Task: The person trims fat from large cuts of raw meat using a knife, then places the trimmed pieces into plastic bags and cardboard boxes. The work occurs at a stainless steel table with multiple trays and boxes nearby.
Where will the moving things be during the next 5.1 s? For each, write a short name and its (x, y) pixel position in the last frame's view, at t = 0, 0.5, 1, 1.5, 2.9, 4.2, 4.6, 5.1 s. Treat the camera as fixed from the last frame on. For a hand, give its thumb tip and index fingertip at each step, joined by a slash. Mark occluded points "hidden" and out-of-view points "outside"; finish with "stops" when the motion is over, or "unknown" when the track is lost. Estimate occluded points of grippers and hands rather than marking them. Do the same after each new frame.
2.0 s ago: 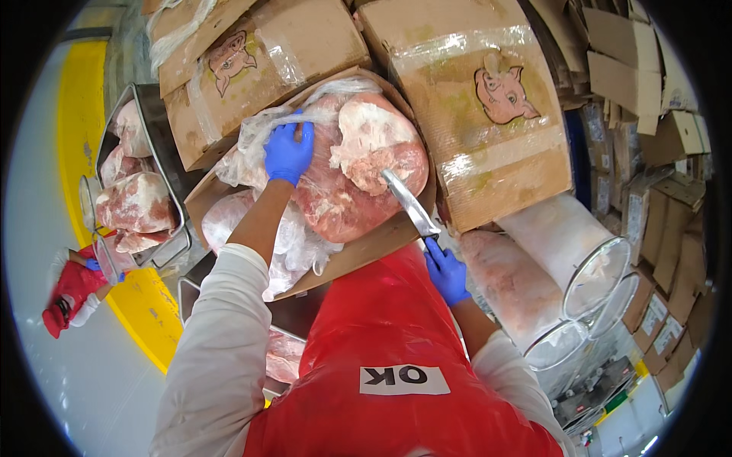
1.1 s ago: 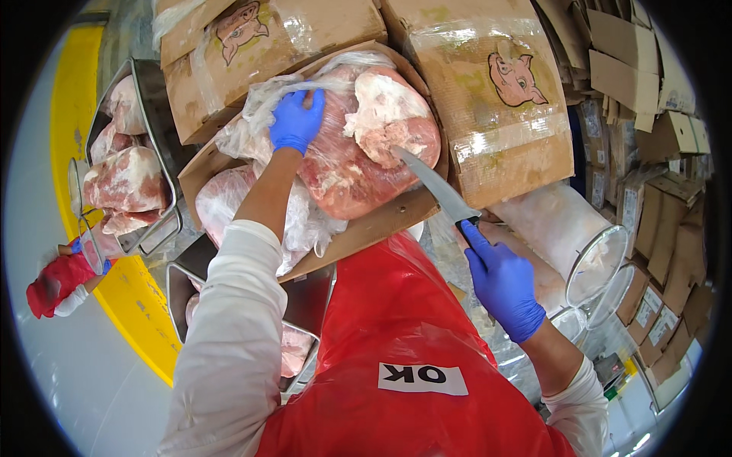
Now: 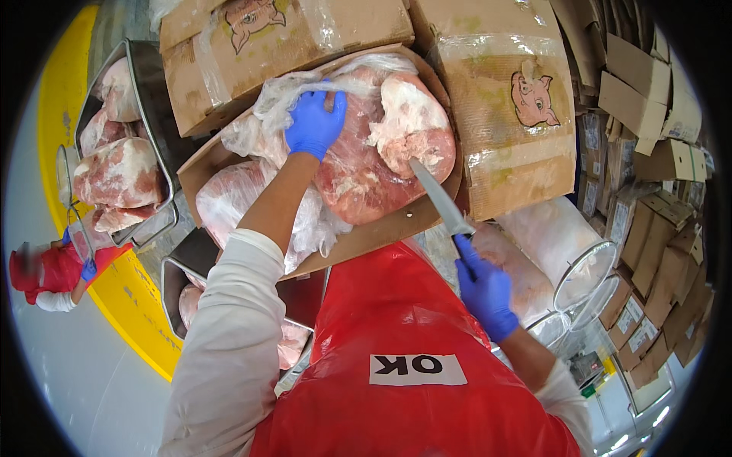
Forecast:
black-handled knife: (446, 209) (423, 203) (464, 186) (466, 178) (464, 221) (441, 195) (445, 174) (464, 222)
raw pork leg with fatty flap: (383, 145) (380, 144) (382, 142) (379, 143) (386, 157) (367, 143) (366, 147) (371, 152)
crumpled clear plastic wrap: (272, 114) (265, 109) (269, 111) (270, 119) (274, 129) stops
left hand: (343, 94)/(326, 83) (335, 93)/(319, 82) (337, 92)/(324, 88) (340, 92)/(327, 89) (401, 156)/(413, 115) (373, 158)/(378, 150) (371, 165)/(375, 157) (367, 127)/(351, 99)
right hand: (459, 264)/(460, 238) (429, 248)/(431, 231) (491, 213)/(482, 192) (498, 208)/(498, 182) (480, 271)/(491, 248) (449, 230)/(459, 214) (475, 198)/(489, 206) (487, 276)/(492, 250)

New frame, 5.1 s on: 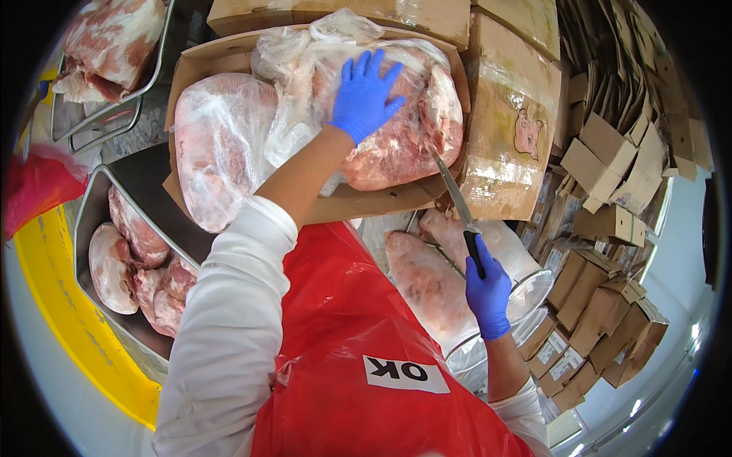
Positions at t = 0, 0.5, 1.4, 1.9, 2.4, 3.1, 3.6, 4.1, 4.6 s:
black-handled knife: (461, 208) (471, 190) (463, 211) (456, 215) (453, 206) (455, 200) (455, 189) (484, 146) (484, 92)
left hand: (402, 96)/(401, 67) (393, 78)/(393, 55) (391, 69)/(391, 49) (414, 138)/(413, 120) (397, 73)/(398, 63) (362, 89)/(349, 77) (379, 88)/(377, 85) (359, 62)/(356, 58) (365, 93)/(352, 77)
right hand: (473, 261)/(482, 237) (485, 231)/(488, 204) (474, 264)/(481, 243) (471, 269)/(476, 246) (462, 255)/(466, 229) (469, 230)/(470, 214) (471, 242)/(475, 219) (512, 205)/(512, 178) (524, 122)/(511, 109)

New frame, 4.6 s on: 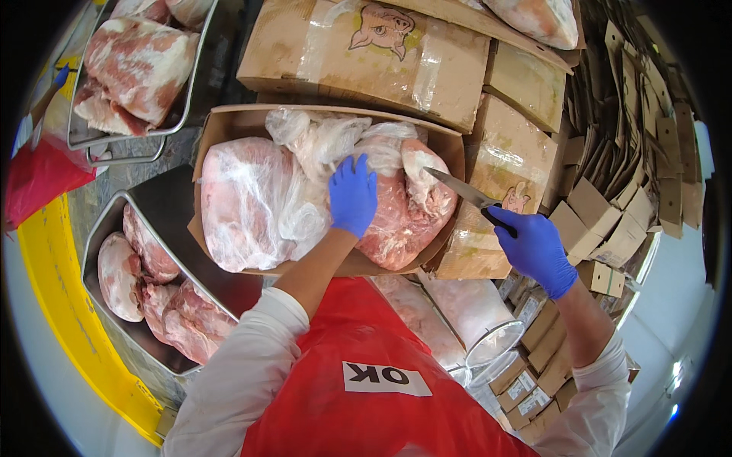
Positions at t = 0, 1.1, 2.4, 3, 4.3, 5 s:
black-handled knife: (472, 197) (486, 201) (439, 194) (482, 203) (429, 200) (444, 192)
crumpled clear plastic wrap: (325, 142) (318, 147) (318, 144) (314, 144) (307, 142) (318, 142)
left hand: (373, 171)/(363, 153) (354, 174)/(343, 160) (351, 172)/(341, 159) (348, 172)/(338, 160) (344, 171)/(330, 165) (385, 128)/(376, 127)
right hand: (500, 228)/(493, 212) (509, 237)/(506, 215) (451, 227)/(455, 210) (504, 238)/(502, 216) (432, 234)/(440, 216) (457, 226)/(461, 207)

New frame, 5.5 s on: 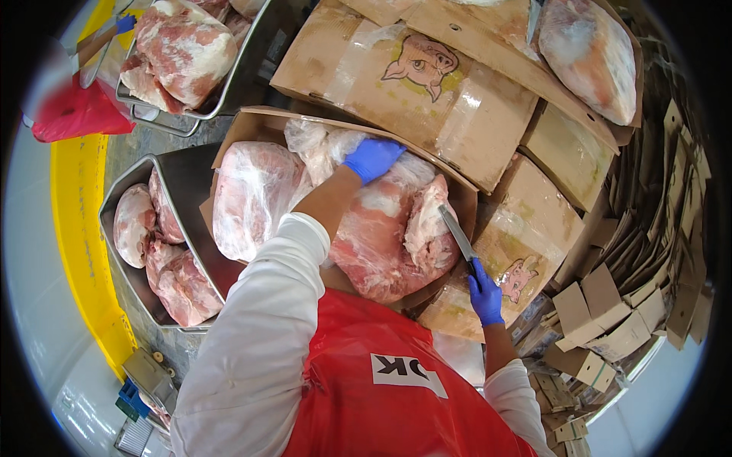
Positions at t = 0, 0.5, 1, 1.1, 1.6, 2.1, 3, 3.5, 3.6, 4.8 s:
black-handled knife: (463, 243) (476, 264) (472, 271) (468, 270) (458, 283) (473, 306) (467, 308) (471, 313) (474, 313) (474, 339)
raw pork leg with fatty flap: (393, 233) (392, 228) (381, 219) (376, 223) (389, 230) (396, 228) (396, 228) (403, 248) (412, 263) (437, 290)
crumpled clear plastic wrap: (332, 154) (324, 177) (304, 188) (303, 196) (307, 217) (310, 203) (306, 199) (320, 215) (331, 239) (387, 273)
left hand: (402, 151)/(401, 142) (384, 211)/(367, 212) (321, 256)/(316, 276) (311, 276)/(306, 294) (343, 300)/(334, 295) (327, 244)/(323, 237) (343, 257)/(344, 266) (346, 270)/(349, 278) (367, 290)/(369, 289) (421, 335)/(416, 330)
right hand: (470, 279)/(477, 259) (483, 305)/(491, 285) (482, 319)/(490, 298) (481, 317)/(489, 296) (476, 325)/(482, 305) (479, 346)/(490, 328) (472, 347)/(484, 329) (470, 350)/(484, 334) (470, 351)/(486, 336) (459, 372)/(474, 360)

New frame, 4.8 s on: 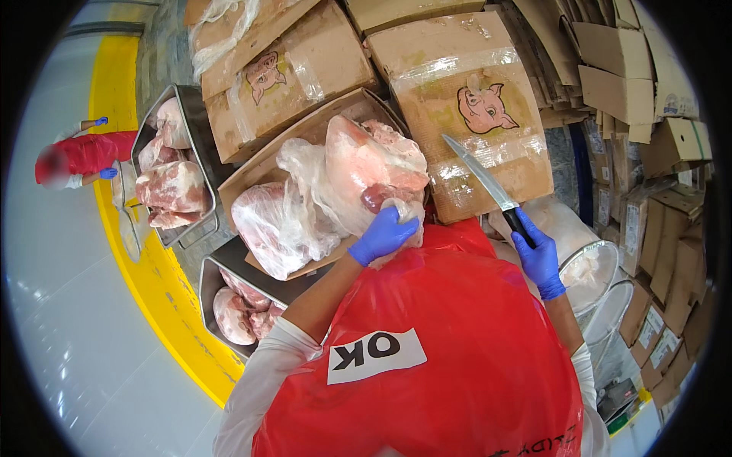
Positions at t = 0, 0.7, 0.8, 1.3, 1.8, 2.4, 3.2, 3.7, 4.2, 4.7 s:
black-handled knife: (494, 190) (474, 250) (479, 247) (479, 245) (463, 274) (455, 279) (436, 258) (435, 262) (437, 264) (432, 257)
raw pork leg with fatty flap: (375, 171) (379, 178) (383, 168) (394, 174) (390, 178) (388, 176) (394, 176) (391, 178) stops
crumpled clear plastic wrap: (326, 192) (329, 210) (334, 200) (366, 187) (348, 159) (337, 157) (335, 148) (340, 145) (337, 156) (326, 162)
left hand: (417, 221)/(411, 220) (402, 230)/(400, 232) (419, 194)/(416, 195) (417, 161)/(427, 157) (398, 151)/(401, 138) (398, 142)/(386, 119) (402, 142)/(396, 123) (400, 136)/(393, 123) (396, 130)/(384, 115) (399, 132)/(385, 117)
right hand: (514, 236)/(519, 211) (504, 286)/(505, 262) (506, 288)/(508, 264) (496, 289)/(502, 265) (474, 322)/(484, 298) (465, 328)/(474, 303) (437, 301)/(447, 274) (430, 298)/(439, 280) (435, 306)/(445, 282) (429, 293)/(437, 276)

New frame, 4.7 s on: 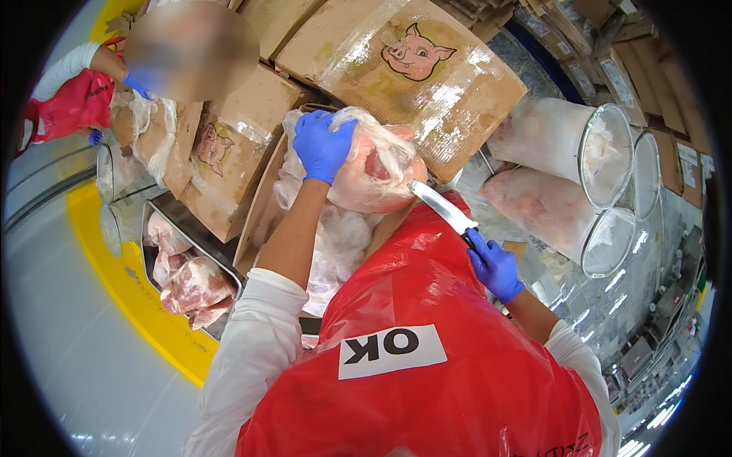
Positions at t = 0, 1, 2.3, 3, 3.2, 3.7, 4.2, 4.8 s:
black-handled knife: (454, 217) (458, 223) (462, 218) (448, 220) (441, 206) (443, 204) (532, 213) (379, 81)
raw pork leg with fatty flap: (369, 169) (364, 168) (359, 165) (347, 163) stops
crumpled clear plastic wrap: (309, 189) (310, 171) (305, 208) (305, 214) (305, 214) (305, 214) (323, 197) (215, 297)
left hand: (352, 123)/(332, 118) (394, 176)/(383, 157) (389, 199)/(364, 180) (412, 226)/(406, 214) (409, 229)/(404, 212) (315, 213)/(280, 202) (326, 177)/(312, 190) (212, 293)/(210, 281)
right hand: (471, 254)/(469, 232) (485, 265)/(478, 240) (492, 254)/(485, 228) (482, 260)/(478, 233) (479, 246)/(472, 217) (488, 241)/(480, 211) (556, 269)/(565, 237) (434, 108)/(430, 69)

